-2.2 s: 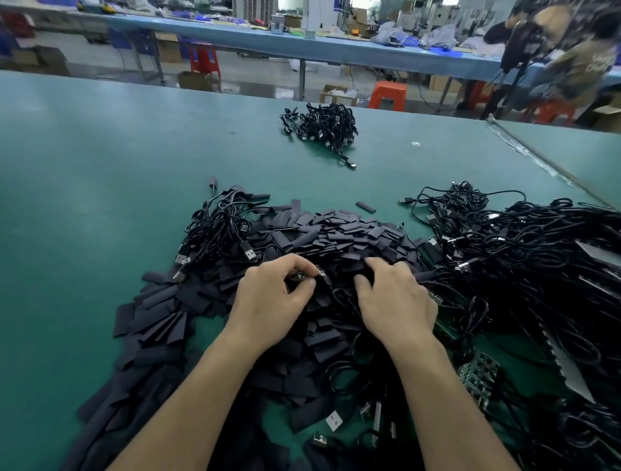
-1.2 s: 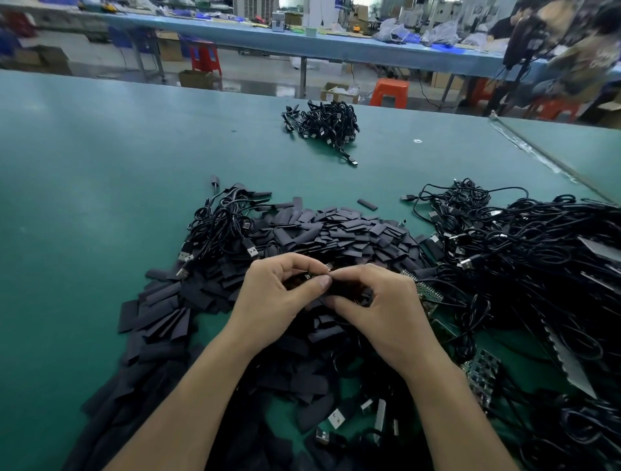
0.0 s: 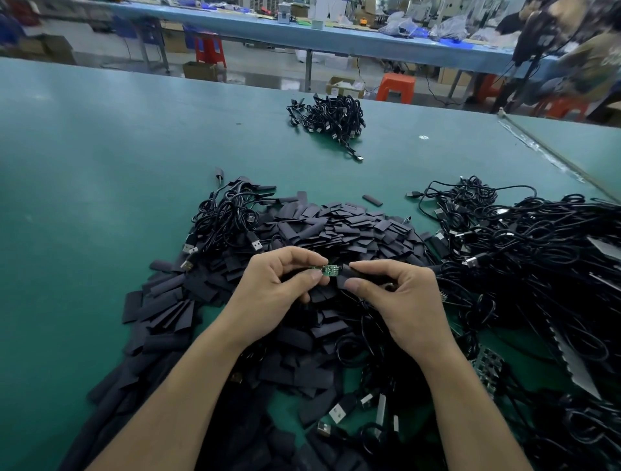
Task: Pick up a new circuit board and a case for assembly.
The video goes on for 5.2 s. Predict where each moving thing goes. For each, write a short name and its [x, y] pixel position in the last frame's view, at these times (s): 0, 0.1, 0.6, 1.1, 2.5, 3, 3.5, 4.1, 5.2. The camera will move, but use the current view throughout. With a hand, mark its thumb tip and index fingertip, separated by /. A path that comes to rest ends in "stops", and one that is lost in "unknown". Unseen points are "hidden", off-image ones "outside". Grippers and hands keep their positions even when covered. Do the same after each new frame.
small green circuit board with black USB cable: [331, 271] [331, 271] [329, 278] [333, 281] [325, 282] [327, 284] [327, 284] [330, 283] [332, 275]
left hand: [316, 273]/[324, 266] [316, 273]/[325, 267] [318, 275]/[328, 271] [321, 279]/[332, 274] [317, 281]/[315, 263] [319, 283]/[318, 271] [319, 282]/[310, 273] [321, 283]/[303, 272] [327, 279]/[319, 270]
right hand: [345, 283]/[350, 262] [344, 285]/[349, 266] [339, 291]/[344, 262] [337, 293]/[344, 268] [331, 295]/[334, 262] [332, 293]/[336, 270] [333, 287]/[334, 270] [332, 291]/[335, 274] [346, 270]/[361, 267]

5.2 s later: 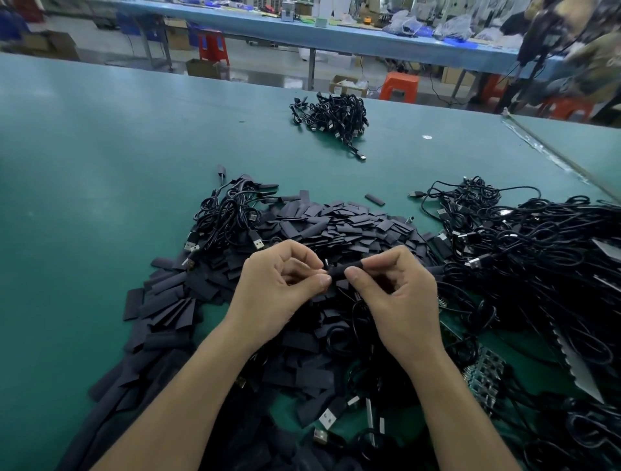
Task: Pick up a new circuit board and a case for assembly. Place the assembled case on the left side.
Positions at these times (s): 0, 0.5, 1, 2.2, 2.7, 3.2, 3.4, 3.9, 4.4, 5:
small green circuit board with black USB cable: [333, 274] [237, 163] hidden [255, 183] hidden hidden hidden hidden hidden hidden
flat black sleeve case: [345, 269] [247, 155] [268, 183] stops
small green circuit board with black USB cable: hidden [396, 305] [407, 268] [318, 244] [326, 260] [326, 269] [326, 272] [326, 270] [323, 264] [318, 256]
flat black sleeve case: hidden hidden hidden hidden [358, 274] [347, 283] [348, 285] [349, 285] hidden hidden
left hand: [327, 278]/[320, 268] [228, 162]/[230, 175] [286, 213]/[293, 206] [307, 254]/[328, 251] [314, 268]/[324, 264] [327, 274]/[334, 280] [326, 273]/[337, 281] [327, 272]/[338, 276] [319, 274]/[322, 263] [316, 275]/[327, 278]
right hand: [347, 269]/[362, 266] [405, 272]/[389, 266] [387, 266]/[382, 267] [370, 284]/[378, 279] [358, 275]/[353, 270] [328, 294]/[327, 266] [329, 292]/[327, 266] [330, 291]/[331, 266] [389, 273]/[391, 252] [378, 260]/[370, 258]

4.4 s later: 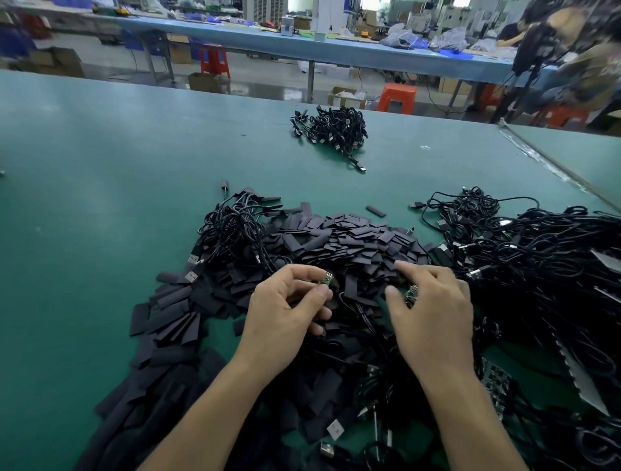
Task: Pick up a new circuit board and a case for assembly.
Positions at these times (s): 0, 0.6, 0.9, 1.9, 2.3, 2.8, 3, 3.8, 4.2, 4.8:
small green circuit board with black USB cable: [327, 280] [322, 272] [332, 282] [335, 285] [293, 259] [296, 262] [287, 250] [331, 278] [331, 285] [332, 285]
flat black sleeve case: hidden [380, 271] [341, 291] [354, 304] hidden hidden hidden hidden hidden hidden
flat black sleeve case: hidden hidden hidden hidden hidden [393, 282] [378, 282] [348, 290] [354, 300] [353, 303]
left hand: [323, 289]/[326, 279] [320, 291]/[331, 294] [330, 290]/[342, 301] [335, 292]/[344, 301] [301, 275]/[306, 272] [316, 287]/[310, 268] [319, 281]/[303, 253] [338, 290]/[338, 290] [331, 289]/[341, 298] [331, 286]/[345, 297]
right hand: [392, 288]/[394, 266] [381, 275]/[373, 274] [348, 294]/[335, 281] [335, 310]/[331, 290] [370, 306]/[371, 296] [385, 286]/[387, 278] [368, 284]/[378, 282] [349, 291]/[341, 281] [333, 308]/[331, 284] [329, 308]/[328, 288]

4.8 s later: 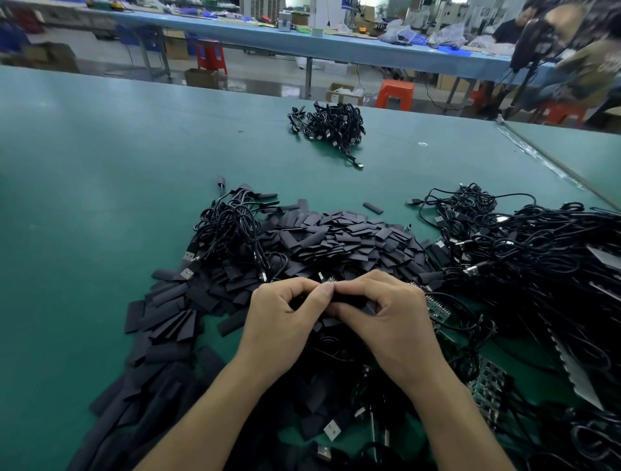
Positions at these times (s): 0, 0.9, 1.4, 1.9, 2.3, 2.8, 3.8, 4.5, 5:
small green circuit board with black USB cable: [329, 282] [303, 264] [308, 265] [322, 274] [327, 282] [329, 282] [302, 263] [320, 277] [323, 276]
flat black sleeve case: hidden [370, 299] [373, 285] [342, 288] [350, 299] [351, 303] hidden hidden hidden
left hand: [327, 283]/[341, 294] [317, 288]/[315, 279] [320, 283]/[320, 282] [328, 283]/[331, 287] [333, 283]/[337, 296] [331, 281]/[337, 296] [315, 287]/[314, 280] [325, 285]/[329, 291] [325, 280]/[330, 288]
right hand: [325, 305]/[325, 284] [374, 301]/[371, 295] [380, 286]/[370, 273] [343, 293]/[335, 280] [326, 310]/[324, 286] [325, 309]/[325, 286] [409, 276]/[404, 250] [329, 300]/[324, 273] [330, 306]/[328, 282]

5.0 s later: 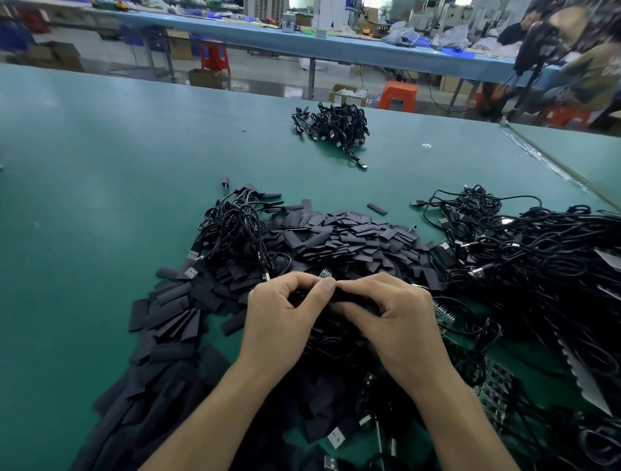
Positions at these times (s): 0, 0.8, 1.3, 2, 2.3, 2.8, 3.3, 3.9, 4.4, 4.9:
small green circuit board with black USB cable: [326, 275] [340, 292] [335, 303] [330, 295] [334, 294] [336, 294] [336, 296] [334, 295] [332, 291] [330, 286]
flat black sleeve case: [349, 296] [366, 295] [363, 307] [360, 304] [361, 302] [359, 300] [358, 302] [357, 301] [358, 306] [347, 284]
left hand: [328, 279]/[333, 287] [327, 293]/[340, 286] [319, 296]/[338, 293] [335, 298]/[329, 286] [323, 287]/[328, 283] [327, 291]/[332, 283] [327, 293]/[327, 285] [327, 292]/[326, 284] [330, 299]/[329, 288] [322, 289]/[319, 283]
right hand: [333, 305]/[332, 281] [354, 306]/[354, 287] [348, 319]/[349, 294] [347, 312]/[347, 291] [348, 312]/[349, 287] [348, 304]/[347, 285] [344, 303]/[343, 287] [340, 299]/[338, 287] [337, 308]/[340, 290] [352, 292]/[365, 265]

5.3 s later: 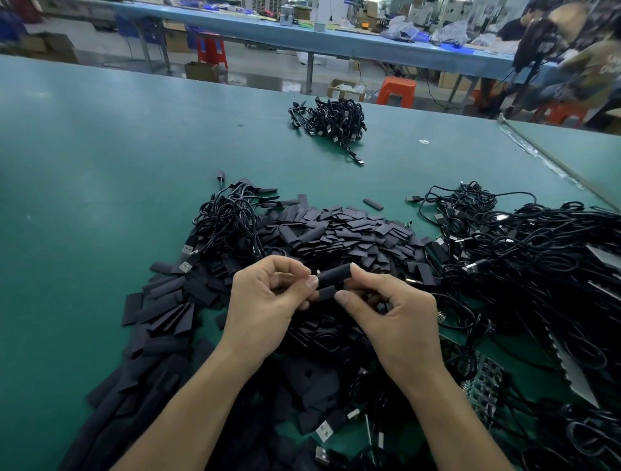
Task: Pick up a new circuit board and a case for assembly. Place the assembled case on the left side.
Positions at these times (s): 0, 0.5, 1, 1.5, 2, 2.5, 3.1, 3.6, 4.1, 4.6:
small green circuit board with black USB cable: [321, 280] [331, 278] [239, 157] [260, 187] hidden hidden hidden hidden hidden hidden
flat black sleeve case: [335, 275] [346, 277] [252, 157] [269, 188] [269, 188] [269, 188] [269, 188] [269, 188] [269, 188] hidden
green circuit board panel with black cables: [432, 307] [432, 307] [432, 307] [412, 295] [402, 266] [390, 272] [387, 270] [382, 269] [406, 273] hidden
small green circuit board with black USB cable: hidden hidden hidden hidden hidden hidden hidden [365, 269] [335, 251] [261, 142]
left hand: [315, 279]/[310, 277] [327, 285]/[322, 275] [220, 158]/[226, 191] [304, 221]/[306, 215] [378, 282]/[380, 276] [365, 276]/[372, 279] [358, 270]/[371, 278] [379, 272]/[373, 280] [341, 250]/[349, 261] [269, 149]/[268, 158]
right hand: [338, 295]/[348, 262] [359, 276]/[363, 274] [439, 272]/[428, 262] [403, 294]/[409, 291] [385, 281]/[387, 268] [387, 270]/[379, 270] [394, 259]/[388, 261] [372, 267]/[370, 267] [399, 252]/[388, 259] [387, 253]/[405, 229]

